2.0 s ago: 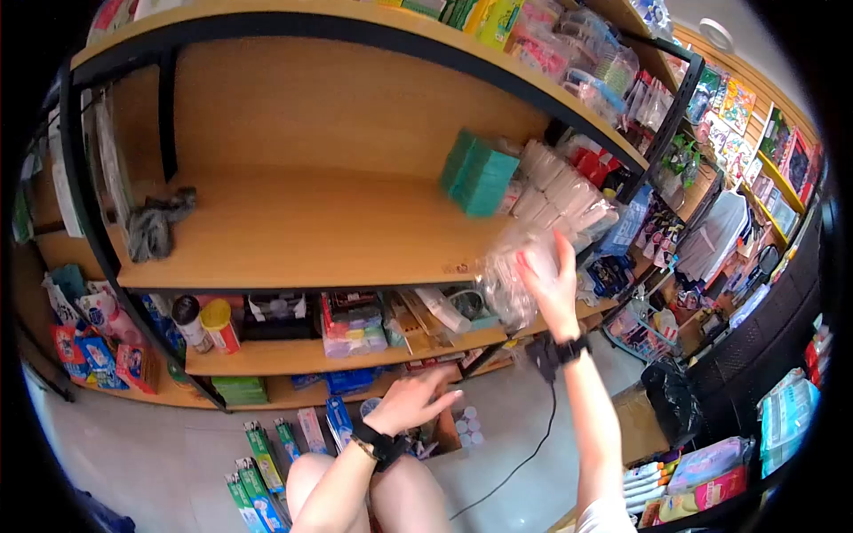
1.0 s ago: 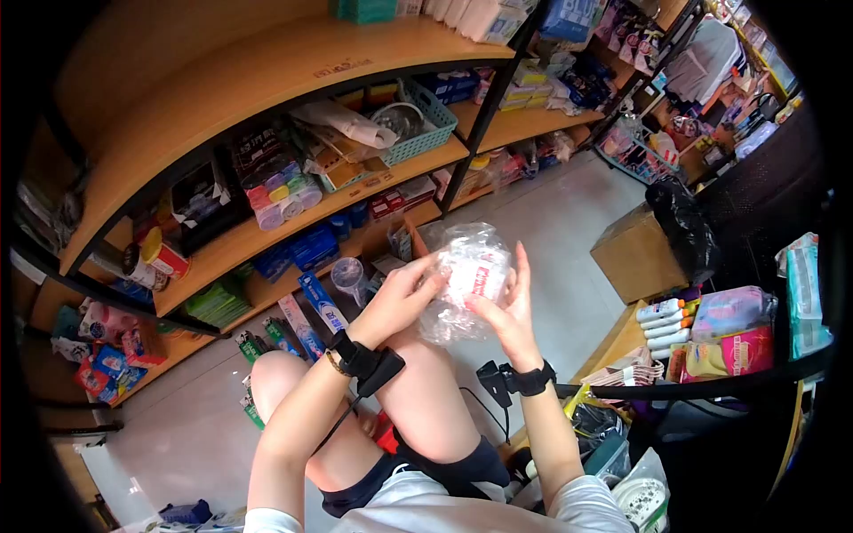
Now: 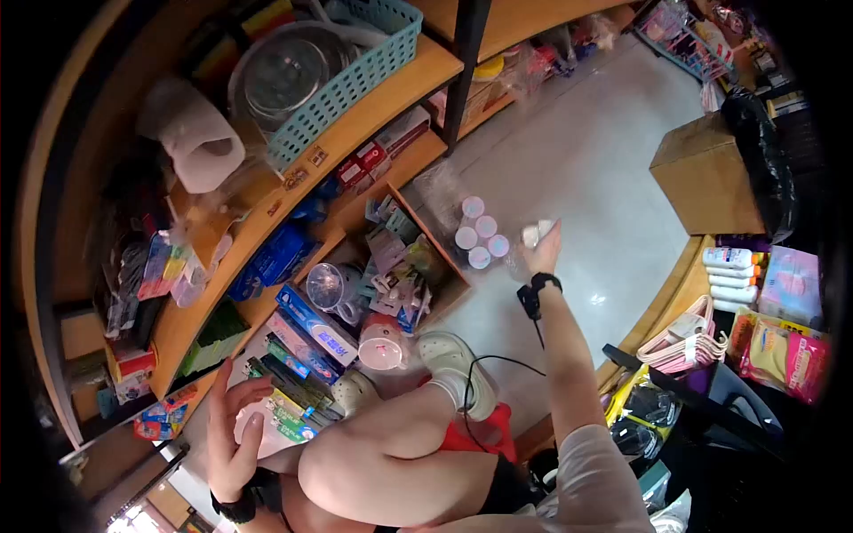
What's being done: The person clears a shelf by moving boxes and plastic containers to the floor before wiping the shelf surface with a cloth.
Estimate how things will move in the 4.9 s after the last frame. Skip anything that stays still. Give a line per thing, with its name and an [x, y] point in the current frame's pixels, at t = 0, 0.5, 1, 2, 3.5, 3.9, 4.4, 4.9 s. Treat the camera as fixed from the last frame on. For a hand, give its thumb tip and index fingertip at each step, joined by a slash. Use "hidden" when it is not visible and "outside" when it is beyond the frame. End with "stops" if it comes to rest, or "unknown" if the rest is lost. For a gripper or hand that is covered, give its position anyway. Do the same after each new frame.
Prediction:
clear plastic bag of white containers: [536, 236] [514, 235] [521, 241] stops
left hand: [260, 417]/[228, 357] [272, 397]/[247, 344] [279, 461]/[243, 396] [232, 471]/[224, 432] [251, 420]/[243, 388] [288, 426]/[283, 395] [276, 428]/[274, 407] [275, 431]/[268, 410]
right hand: [521, 244]/[559, 217] [504, 256]/[531, 219] [518, 353]/[545, 319] unknown

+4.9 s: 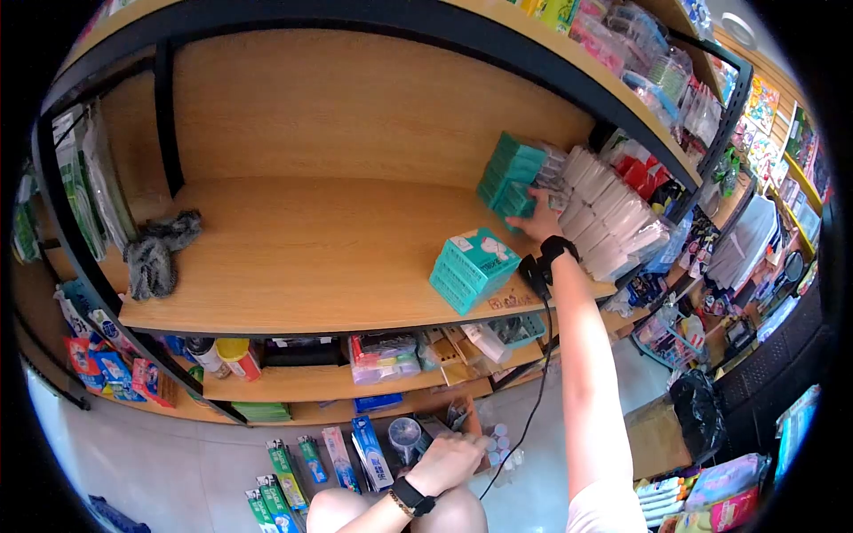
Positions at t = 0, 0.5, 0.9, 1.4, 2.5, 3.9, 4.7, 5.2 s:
teal box: [521, 195] [529, 213] [543, 245] [543, 248] [518, 464] [479, 490] stops
teal box: [481, 252] [481, 252] [481, 252] [481, 252] [481, 252] hidden [477, 250] [554, 366]
teal box: [514, 207] [523, 225] [537, 260] [545, 262] stops
teal box: [510, 217] [518, 237] [530, 274] [539, 277] stops
left hand: [478, 455]/[479, 445] [475, 444]/[474, 434] [474, 451]/[475, 438] [477, 450]/[482, 435] [525, 473]/[514, 451] [477, 472]/[476, 457] [494, 443]/[494, 432] [490, 455]/[487, 449]
right hand: [508, 220]/[531, 190] [520, 245]/[541, 209] [537, 283]/[558, 241] [541, 259]/[558, 238] [511, 491]/[540, 457] [476, 496]/[488, 491] [462, 273]/[508, 225] [544, 394]/[584, 348]

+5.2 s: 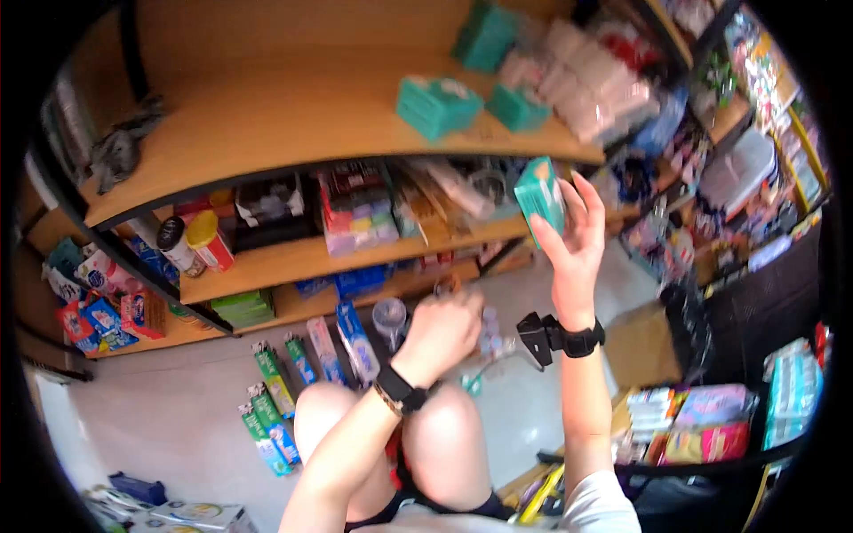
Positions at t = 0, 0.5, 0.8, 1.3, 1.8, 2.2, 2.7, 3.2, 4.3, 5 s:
teal box: [540, 197] [494, 397] [478, 387] [475, 381] [474, 382] [474, 382] [474, 382] [474, 382] hidden hidden
teal box: [518, 101] [518, 101] [518, 101] [518, 101] [518, 101] [522, 99] [569, 233] [486, 408] [478, 381] [478, 381]
left hand: [475, 314]/[472, 309] [477, 332]/[480, 321] [446, 318]/[443, 311] [424, 316]/[425, 306] [482, 321]/[487, 311] [480, 323]/[484, 313] [459, 326]/[463, 314] [457, 345]/[461, 330] [482, 328]/[485, 313] [421, 328]/[422, 312]
right hand: [531, 222]/[573, 177] [486, 401]/[506, 392] [470, 393]/[485, 388] [464, 387]/[480, 379] [543, 303]/[552, 292] [517, 112]/[560, 90] [569, 255]/[591, 230] [479, 411]/[495, 408] [532, 321]/[537, 312] [419, 122]/[441, 82]

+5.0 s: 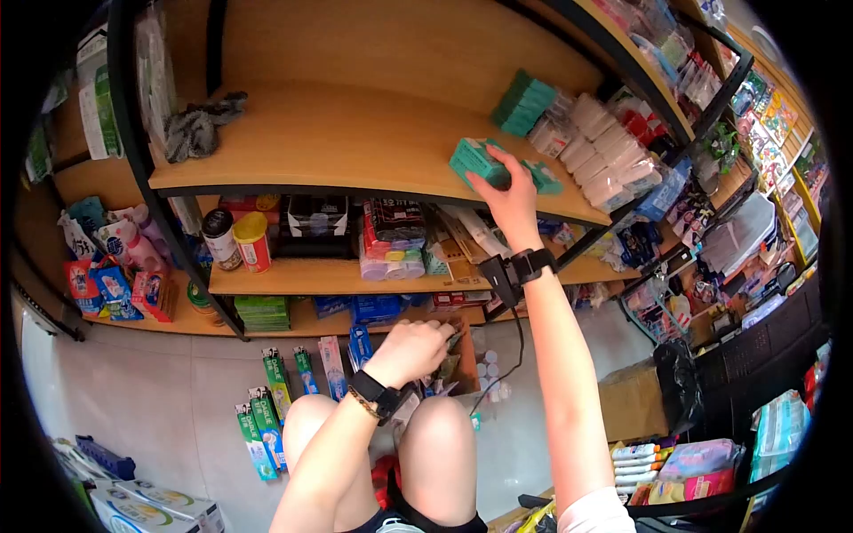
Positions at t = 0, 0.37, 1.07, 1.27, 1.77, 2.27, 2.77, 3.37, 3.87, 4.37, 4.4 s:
stack of teal boxes: [480, 164] [493, 217] [524, 366] [530, 395] [481, 420] stops
teal box: [541, 177] [541, 177] [541, 177] [541, 177] [541, 177] [541, 177] [541, 177] [561, 224] [504, 427] [478, 421] [479, 421]
left hand: [445, 345]/[447, 333] [454, 300]/[453, 280] [526, 375]/[516, 349] [522, 357]/[517, 336] [491, 345]/[481, 317] [498, 350]/[498, 332] [522, 332]/[524, 323] [485, 328]/[486, 314] [491, 342]/[492, 332] [505, 352]/[503, 346] [506, 351]/[503, 345]
right hand: [470, 175]/[490, 146] [489, 240]/[510, 206] [511, 381]/[549, 348] [520, 398]/[549, 386] [469, 422]/[497, 414] [468, 417]/[502, 411] [577, 282]/[608, 243] [551, 242]/[583, 218] [495, 433]/[519, 425] [472, 423]/[492, 420] [471, 423]/[491, 419]

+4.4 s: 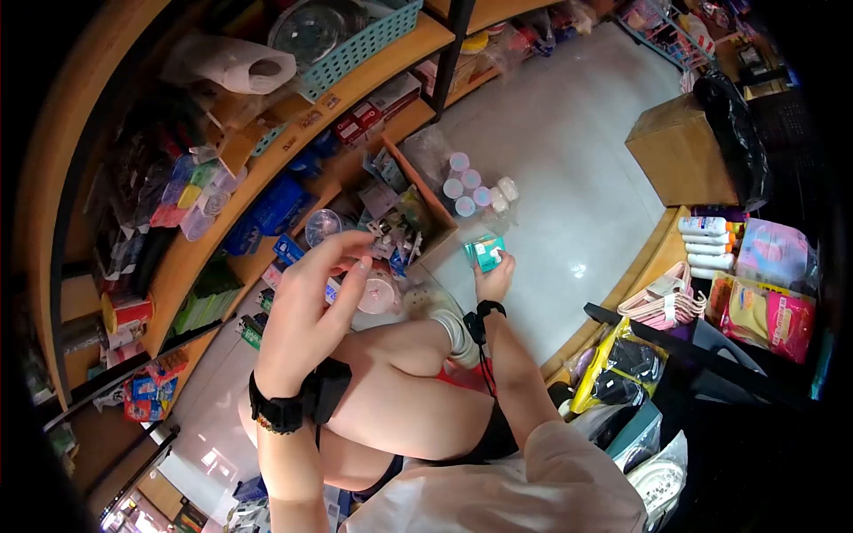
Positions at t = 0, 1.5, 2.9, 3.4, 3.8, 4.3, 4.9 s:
stack of teal boxes: hidden hidden [131, 287] [112, 285] [120, 266] [121, 269] [113, 267]
left hand: [366, 265]/[367, 242] [185, 323]/[190, 280] [123, 320]/[146, 255] [104, 312]/[124, 245] [105, 293]/[138, 233] [114, 291]/[137, 242] [107, 292]/[131, 238]

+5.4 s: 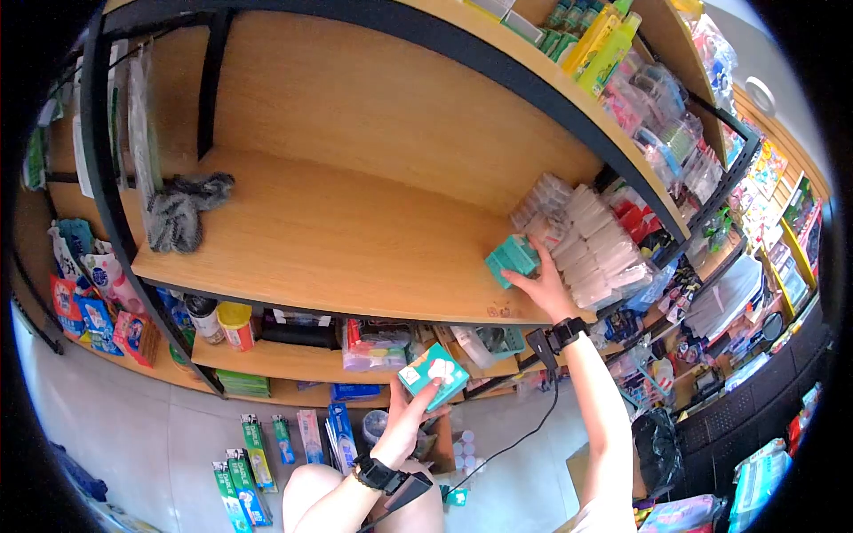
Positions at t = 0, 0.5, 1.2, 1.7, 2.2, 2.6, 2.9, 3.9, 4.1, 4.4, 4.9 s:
stack of teal boxes: [433, 376] [437, 377] [479, 419] [425, 428] [399, 412] [404, 418] [421, 431] [511, 512] [497, 519] [459, 529] [452, 525]
short stack of teal boxes: [512, 260] [547, 287] [490, 529] [456, 516] [450, 514] [445, 521] stops
left hand: [432, 383]/[416, 364] [437, 381]/[422, 363] [480, 419]/[471, 407] [430, 428]/[419, 415] [401, 414]/[396, 403] [404, 421]/[400, 408] [424, 429]/[412, 417] [512, 531]/[522, 480] [501, 500]/[501, 476] [486, 491]/[484, 477] [485, 484]/[479, 477]
right hand: [507, 273]/[530, 235] [544, 299]/[559, 267] [483, 531]/[493, 530] [439, 520]/[465, 516] [428, 521]/[456, 514] outside/[447, 523] outside/[447, 523] [516, 524]/[509, 502] [509, 523]/[501, 517] [468, 532]/[464, 531] [460, 526]/[453, 527]

